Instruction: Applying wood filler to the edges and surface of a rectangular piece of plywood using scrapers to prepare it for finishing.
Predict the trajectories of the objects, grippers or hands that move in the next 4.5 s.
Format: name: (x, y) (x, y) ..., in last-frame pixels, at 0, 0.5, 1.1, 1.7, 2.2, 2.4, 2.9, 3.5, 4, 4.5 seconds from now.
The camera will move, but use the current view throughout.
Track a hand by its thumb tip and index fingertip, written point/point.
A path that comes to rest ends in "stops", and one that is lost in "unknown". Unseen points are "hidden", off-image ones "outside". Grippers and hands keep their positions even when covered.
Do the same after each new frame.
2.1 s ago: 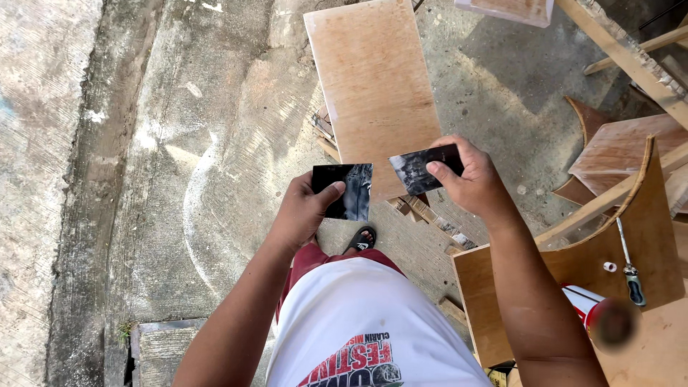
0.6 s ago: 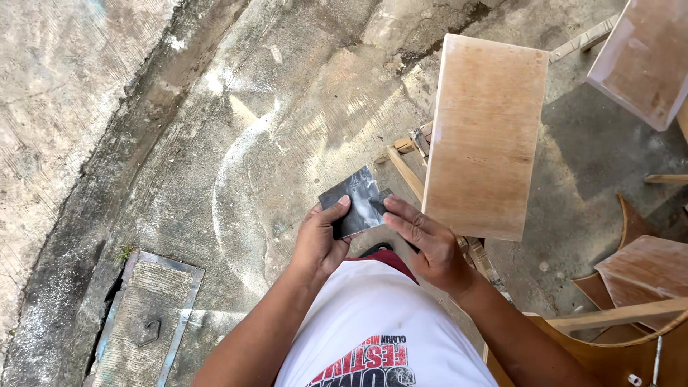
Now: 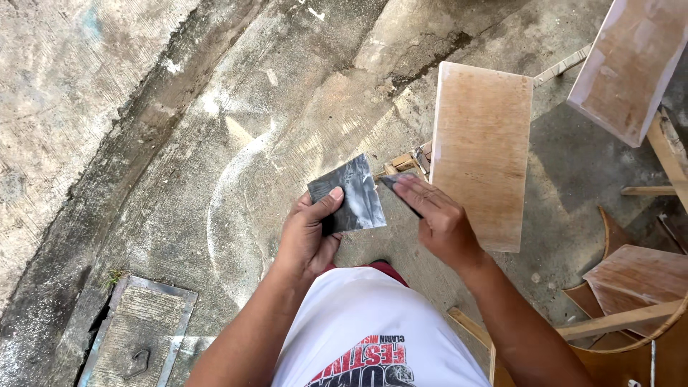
black rectangular scraper: (347, 196) (331, 203) (303, 183) (313, 196) (290, 206) (282, 209) (267, 206) (257, 208) (243, 219) (239, 230)
black rectangular scraper: (403, 191) (368, 171) (337, 230) (340, 224) (320, 225) (312, 223) (296, 212) (278, 211) (262, 219) (251, 225)
left hand: (340, 189)/(340, 187) (333, 197)/(332, 198) (285, 206)/(299, 200) (300, 208)/(313, 213) (278, 217)/(294, 221) (272, 217)/(286, 217) (257, 212)/(268, 210) (249, 222)/(259, 216) (240, 232)/(251, 227) (239, 241)/(250, 239)
right hand: (429, 207)/(393, 187) (385, 181)/(350, 168) (344, 244)/(319, 232) (353, 234)/(324, 221) (337, 235)/(302, 222) (329, 231)/(293, 220) (313, 222)/(278, 211) (302, 221)/(262, 212) (291, 228)/(243, 220) (282, 232)/(234, 228)

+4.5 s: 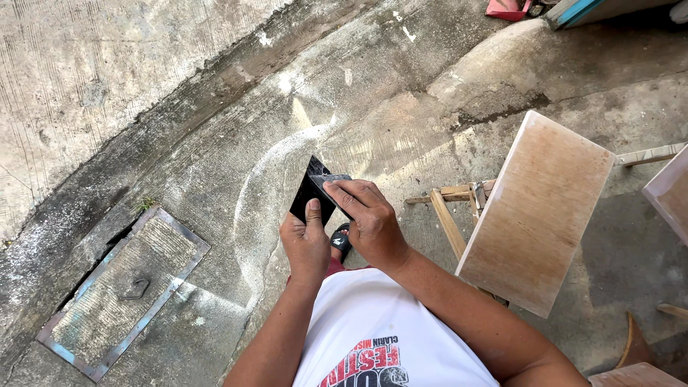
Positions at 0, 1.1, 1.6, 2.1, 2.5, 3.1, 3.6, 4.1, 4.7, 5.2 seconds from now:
black rectangular scraper: (313, 192) (356, 214) (348, 185) (363, 188) (387, 212) (359, 203) (333, 186) (323, 182) (346, 187) (314, 169)
black rectangular scraper: (335, 189) (389, 185) (409, 231) (435, 216) (435, 191) (432, 167) (413, 180) (390, 197) (378, 186) (402, 208)
left hand: (309, 202)/(319, 204) (353, 216)/(362, 211) (334, 190)/(343, 186) (357, 201)/(375, 189) (382, 243)/(395, 216) (356, 203)/(347, 200) (329, 187)/(326, 189) (321, 180)/(323, 184) (357, 222)/(360, 207) (312, 176)/(315, 180)
right hand: (356, 206)/(322, 185) (385, 166)/(394, 160) (401, 214)/(405, 201) (437, 220)/(427, 209) (429, 185)/(420, 179) (433, 149)/(438, 151) (422, 172)/(424, 174) (387, 199)/(383, 189) (387, 189)/(375, 184) (404, 199)/(408, 201)

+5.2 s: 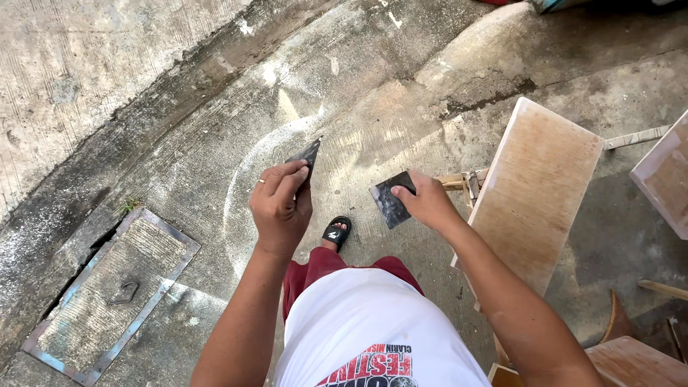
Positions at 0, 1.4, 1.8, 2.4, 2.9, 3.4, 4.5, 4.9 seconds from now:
black rectangular scraper: (304, 163) (345, 189) (339, 181) (318, 175) (317, 174) (318, 179) (354, 189) (350, 218)
black rectangular scraper: (396, 199) (397, 149) (386, 163) (379, 191) (379, 182) (401, 170) (358, 229) (396, 175)
left hand: (303, 171)/(307, 175) (353, 214)/(357, 211) (334, 193)/(340, 196) (328, 192)/(332, 192) (325, 190)/(329, 194) (295, 169)/(299, 168) (359, 200)/(376, 204) (366, 208)/(371, 219)
right hand: (397, 189)/(402, 191) (398, 145)/(388, 141) (397, 150)/(395, 150) (390, 195)/(382, 186) (386, 172)/(390, 171) (411, 168)/(412, 156) (351, 244)/(334, 224) (403, 178)/(385, 156)

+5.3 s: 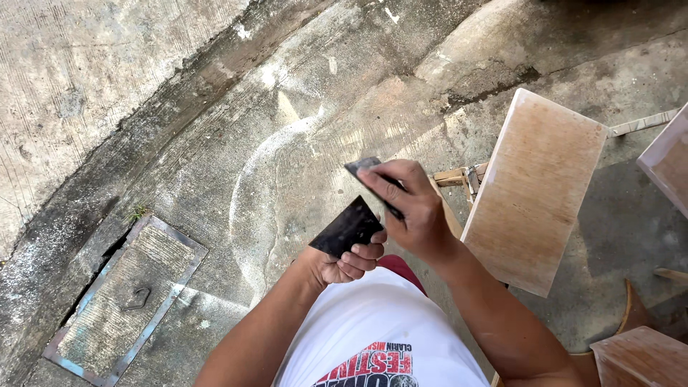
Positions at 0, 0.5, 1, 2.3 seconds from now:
black rectangular scraper: (347, 228) (349, 235) (357, 200) (343, 163)
black rectangular scraper: (376, 185) (391, 203) (427, 189) (369, 203)
left hand: (372, 217)/(370, 238) (381, 243)/(376, 253) (332, 174)/(342, 189) (326, 172)/(331, 158)
right hand: (379, 189)/(355, 175) (392, 209)/(377, 203) (427, 191)/(422, 171) (372, 211)/(354, 192)

